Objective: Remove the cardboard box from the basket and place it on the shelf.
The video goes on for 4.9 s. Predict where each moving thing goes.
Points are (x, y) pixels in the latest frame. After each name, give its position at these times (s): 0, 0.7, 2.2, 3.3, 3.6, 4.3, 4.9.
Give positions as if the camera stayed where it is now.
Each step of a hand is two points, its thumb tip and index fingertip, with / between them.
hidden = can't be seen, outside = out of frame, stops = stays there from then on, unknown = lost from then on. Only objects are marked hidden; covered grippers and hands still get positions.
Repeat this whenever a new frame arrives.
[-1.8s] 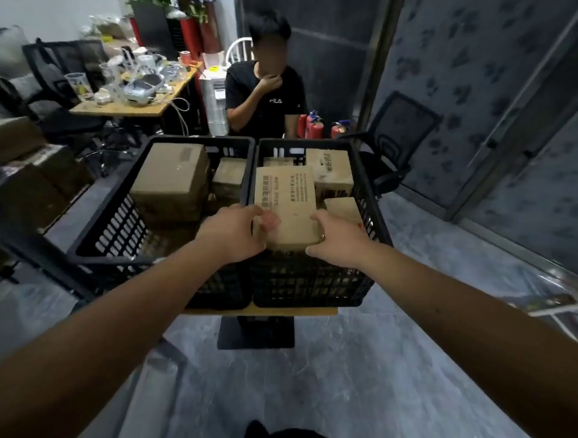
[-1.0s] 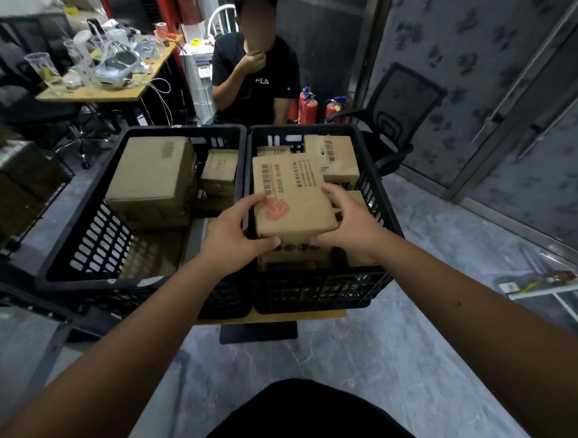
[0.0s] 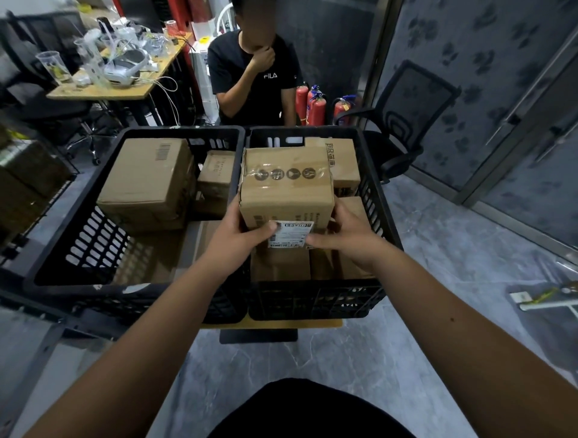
cardboard box with red logo and white label: (286, 191) (295, 182) (281, 180) (300, 189) (293, 189) (297, 178) (302, 172)
left hand: (278, 229)/(262, 198) (272, 206)/(261, 182) (256, 181)/(225, 186) (273, 215)/(260, 195) (273, 215)/(254, 195) (287, 217)/(264, 198) (254, 200)/(241, 171)
right hand: (301, 242)/(316, 195) (308, 219)/(315, 211) (328, 194)/(338, 194) (336, 179)/(329, 183) (317, 178)/(335, 161) (303, 223)/(322, 172) (312, 219)/(333, 162)

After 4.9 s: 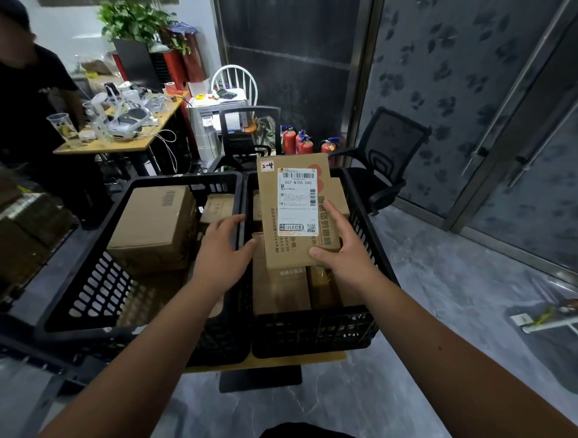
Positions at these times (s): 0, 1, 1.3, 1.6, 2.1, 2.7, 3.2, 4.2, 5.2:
cardboard box with red logo and white label: (297, 210) (202, 226) (157, 357) outside outside outside outside outside outside
left hand: (256, 237)/(243, 212) (161, 282)/(122, 276) outside outside outside outside outside outside outside
right hand: (309, 251)/(324, 200) (235, 256)/(223, 199) (205, 356)/(165, 294) outside outside outside outside outside outside

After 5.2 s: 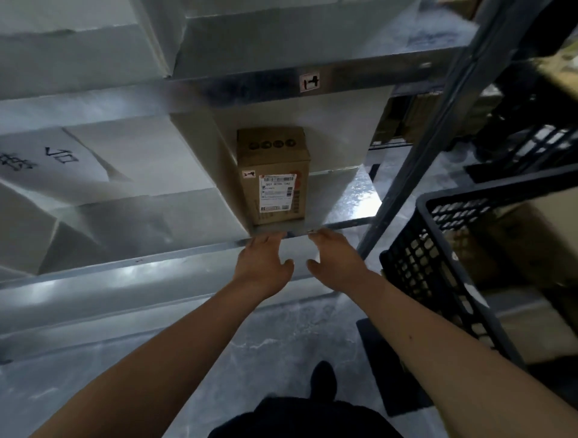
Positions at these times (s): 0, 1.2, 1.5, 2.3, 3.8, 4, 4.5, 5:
left hand: (292, 258)/(281, 232) outside outside outside outside outside outside outside
right hand: (307, 262)/(309, 237) outside outside outside outside outside outside outside

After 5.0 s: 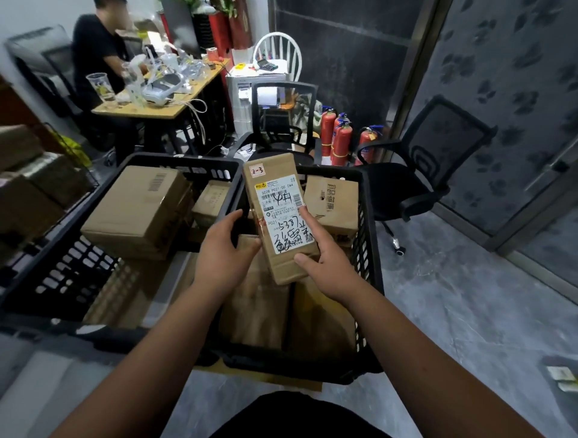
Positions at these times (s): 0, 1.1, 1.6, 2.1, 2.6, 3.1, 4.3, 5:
narrow cardboard box with handwritten label: (282, 219) outside hidden hidden hidden hidden hidden hidden
left hand: (260, 238)/(237, 207) outside unknown
right hand: (296, 256)/(300, 204) outside unknown

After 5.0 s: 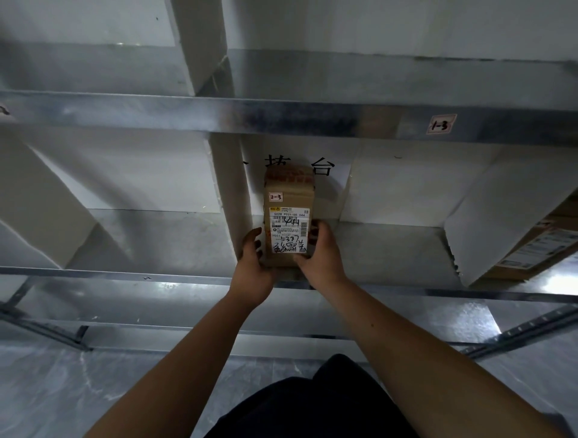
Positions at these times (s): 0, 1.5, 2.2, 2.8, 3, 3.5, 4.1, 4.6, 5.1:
narrow cardboard box with handwritten label: (288, 219) (391, 314) hidden hidden hidden hidden hidden hidden hidden
left hand: (275, 270)/(261, 232) outside unknown
right hand: (296, 258)/(311, 226) outside unknown

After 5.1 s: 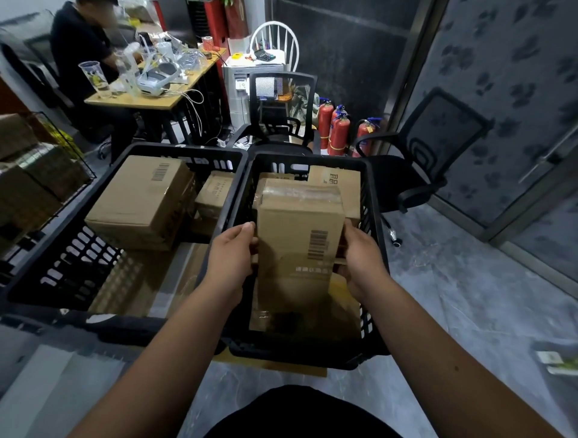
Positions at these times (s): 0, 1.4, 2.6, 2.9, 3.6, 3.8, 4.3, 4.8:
long cardboard box with printed barcode: (297, 248) (298, 255) (286, 232) (290, 227) (287, 178) (300, 182) (328, 185) (307, 201)
left hand: (248, 225)/(262, 228) (249, 242)/(254, 244) (260, 239)/(251, 221) (277, 227)/(273, 227) (300, 202)/(299, 199) (284, 196)/(288, 202) (303, 231)/(288, 219) (295, 238)/(269, 200)
right hand: (343, 218)/(327, 225) (325, 249)/(312, 250) (314, 230)/(312, 218) (310, 250)/(320, 215) (316, 208)/(322, 202) (330, 206)/(337, 202) (318, 198)/(320, 200) (317, 212)/(316, 202)

